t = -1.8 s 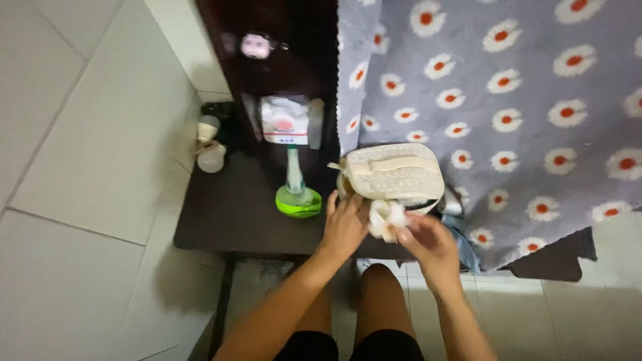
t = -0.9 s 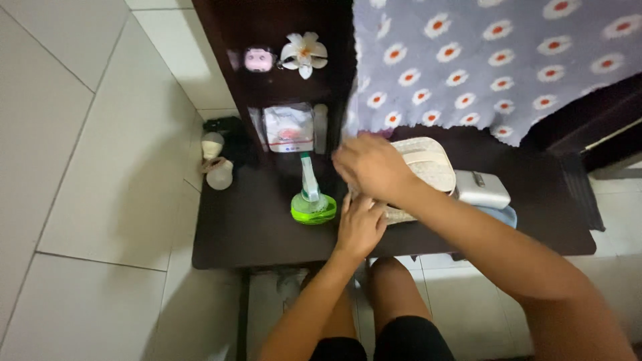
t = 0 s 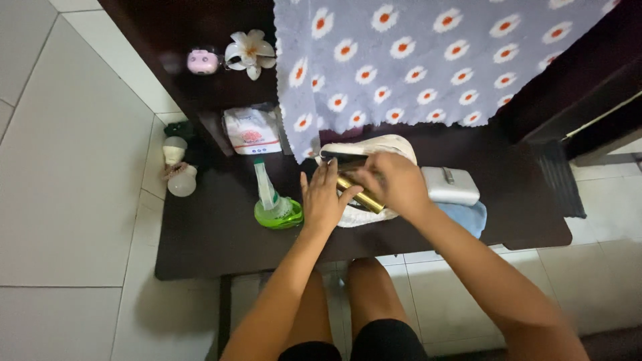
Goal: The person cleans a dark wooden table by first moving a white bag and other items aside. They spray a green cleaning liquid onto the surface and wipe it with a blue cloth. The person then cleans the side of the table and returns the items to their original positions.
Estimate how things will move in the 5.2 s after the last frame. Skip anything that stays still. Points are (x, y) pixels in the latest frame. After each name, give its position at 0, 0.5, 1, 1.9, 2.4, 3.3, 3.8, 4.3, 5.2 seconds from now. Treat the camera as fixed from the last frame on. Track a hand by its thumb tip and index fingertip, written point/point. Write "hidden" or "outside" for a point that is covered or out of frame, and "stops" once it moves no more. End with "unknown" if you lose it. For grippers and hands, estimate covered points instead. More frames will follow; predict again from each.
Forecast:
white quilted cosmetic bag: (368, 182) (374, 180) (372, 183) (359, 174) (365, 177) (361, 164) (356, 166) (368, 173) (377, 164)
gold cylindrical bottle: (361, 196) (364, 173) (355, 171) (350, 197) (359, 196) (347, 185) (371, 184) stops
left hand: (362, 188)/(333, 160) (329, 167)/(327, 168) (335, 178)/(324, 180) (325, 172)/(317, 169) (327, 168)/(321, 168) (317, 150)/(322, 155) (315, 149)/(314, 148) (317, 178)/(318, 182) (340, 199)/(348, 186)
right hand: (362, 175)/(368, 168) (373, 182)/(372, 169) (365, 181)/(358, 165) (363, 204)/(349, 188) (374, 182)/(369, 170) (353, 194)/(343, 189) (384, 149)/(381, 143) (349, 150)/(346, 146) (348, 200)/(349, 195)

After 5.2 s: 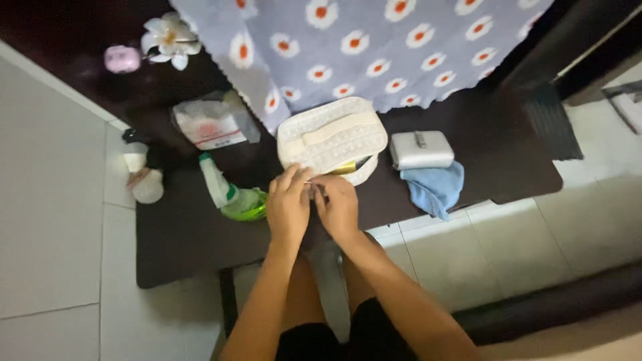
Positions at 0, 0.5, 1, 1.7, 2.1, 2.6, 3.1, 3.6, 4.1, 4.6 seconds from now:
silver wallet case: (421, 149) (421, 149) (421, 149) (426, 169) (425, 154) (434, 122) (313, 117) (307, 105) stops
green spray bottle: (235, 197) (235, 197) (235, 197) (235, 197) (235, 197) (235, 197) (235, 197) (235, 197) (255, 259) (255, 348)
light blue cloth: (434, 188) (434, 188) (434, 188) (434, 188) (434, 188) (434, 188) (434, 188) (453, 205) (450, 190) (316, 221)
left hand: (306, 187)/(311, 172) (294, 178)/(299, 179) (326, 188)/(291, 167) (341, 260)/(312, 233) (326, 323)/(316, 296) (313, 316)/(318, 302) (308, 321)/(299, 302) (252, 253)/(201, 236) (249, 247)/(241, 244) (234, 318)/(229, 332)
right hand: (314, 188)/(312, 183) (375, 131)/(379, 127) (348, 149)/(373, 138) (404, 197)/(420, 151) (439, 148)/(443, 146) (433, 139)/(441, 121) (302, 151)/(299, 105) (443, 190)/(453, 163) (435, 192)/(435, 173) (312, 242)/(309, 206)

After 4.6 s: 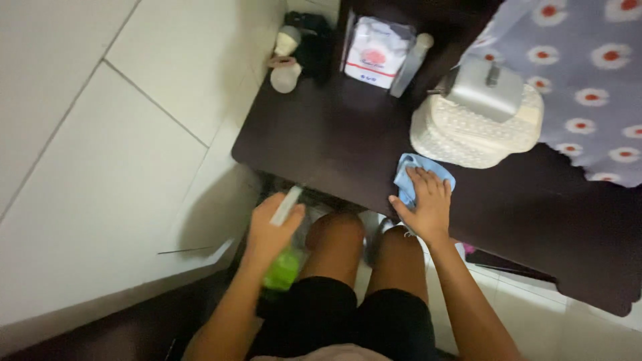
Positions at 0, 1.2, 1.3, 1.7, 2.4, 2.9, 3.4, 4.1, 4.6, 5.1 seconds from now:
green spray bottle: (284, 249) (212, 218) (210, 219) (213, 223) (207, 227) (202, 220) (247, 137) (257, 137) (260, 141) (250, 133)
light blue cloth: (421, 180) (224, 106) (224, 101) (257, 92) (230, 99) (228, 143) (334, 135) (353, 156) (308, 185) (458, 229)
left hand: (303, 210)/(290, 217) (221, 202)/(220, 198) (221, 204)/(217, 200) (222, 207)/(220, 207) (216, 212)/(209, 205) (206, 200)/(203, 195) (246, 111)/(245, 114) (265, 112)/(258, 113) (266, 114)/(258, 113) (262, 107)/(257, 110)
right hand: (388, 199)/(408, 169) (213, 121)/(212, 98) (213, 115)/(212, 90) (244, 98)/(244, 81) (217, 107)/(216, 86) (224, 164)/(208, 145) (314, 145)/(320, 122) (336, 163)/(346, 140) (302, 196)/(304, 178) (434, 230)/(448, 215)

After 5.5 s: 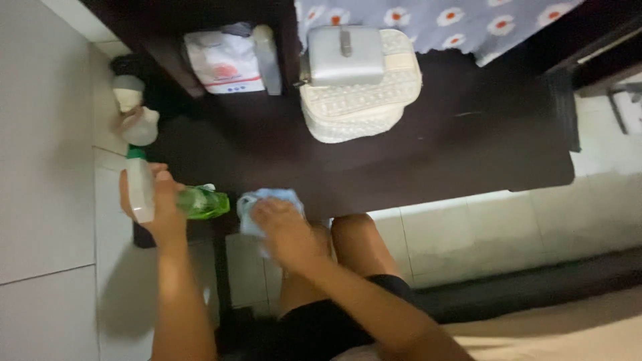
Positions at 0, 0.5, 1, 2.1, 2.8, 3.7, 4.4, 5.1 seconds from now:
green spray bottle: (176, 198) (282, 193) (257, 191) (310, 206) (243, 160) stops
light blue cloth: (269, 212) (343, 168) (447, 137) (465, 166) (485, 121) (372, 164) (412, 123) (437, 74)
left hand: (165, 170)/(163, 175) (290, 173)/(277, 165) (266, 168)/(258, 160) (368, 198)/(347, 183) (308, 200)/(293, 184) (345, 161)/(333, 142) (350, 163)/(337, 142) (355, 174)/(338, 144)
right hand: (269, 234)/(260, 205) (332, 183)/(339, 158) (424, 146)/(433, 125) (449, 169)/(456, 154) (456, 126)/(468, 113) (364, 178)/(363, 157) (392, 133)/(397, 110) (414, 81)/(418, 58)

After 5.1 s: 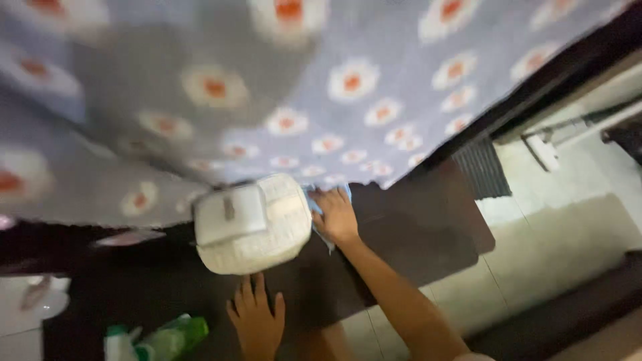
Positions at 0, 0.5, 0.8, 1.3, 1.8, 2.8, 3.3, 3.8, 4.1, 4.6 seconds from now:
light blue cloth: (329, 202) (327, 202) (374, 234) (338, 207) (349, 170) (392, 222) (373, 234) (416, 207) (412, 196) (409, 193)
left hand: (278, 296)/(257, 274) (275, 291)/(255, 273) (274, 274)/(263, 262) (306, 254)/(290, 244) (302, 252)/(287, 243) (300, 252)/(288, 245) (297, 250)/(285, 245) outside outside unknown
right hand: (312, 210)/(311, 191) (315, 214)/(311, 196) (365, 243)/(358, 232) (327, 222)/(321, 206) (340, 169)/(346, 167) (385, 231)/(381, 214) (365, 245)/(362, 228) (401, 216)/(403, 199) (401, 202)/(401, 189) (398, 199)/(400, 185)

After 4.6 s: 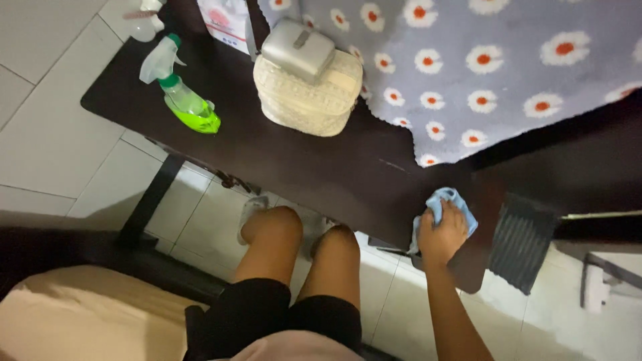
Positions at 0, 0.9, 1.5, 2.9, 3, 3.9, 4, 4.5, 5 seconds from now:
light blue cloth: (443, 215) (274, 194) (398, 248) (443, 251) (446, 237) (409, 207) (428, 189) (444, 186) (463, 213)
right hand: (429, 212)/(442, 202) (253, 204)/(259, 185) (376, 242)/(390, 229) (429, 242)/(447, 236) (430, 231)/(448, 225) (389, 202)/(407, 189) (410, 183)/(428, 172) (426, 180)/(445, 171) (446, 205)/(467, 199)

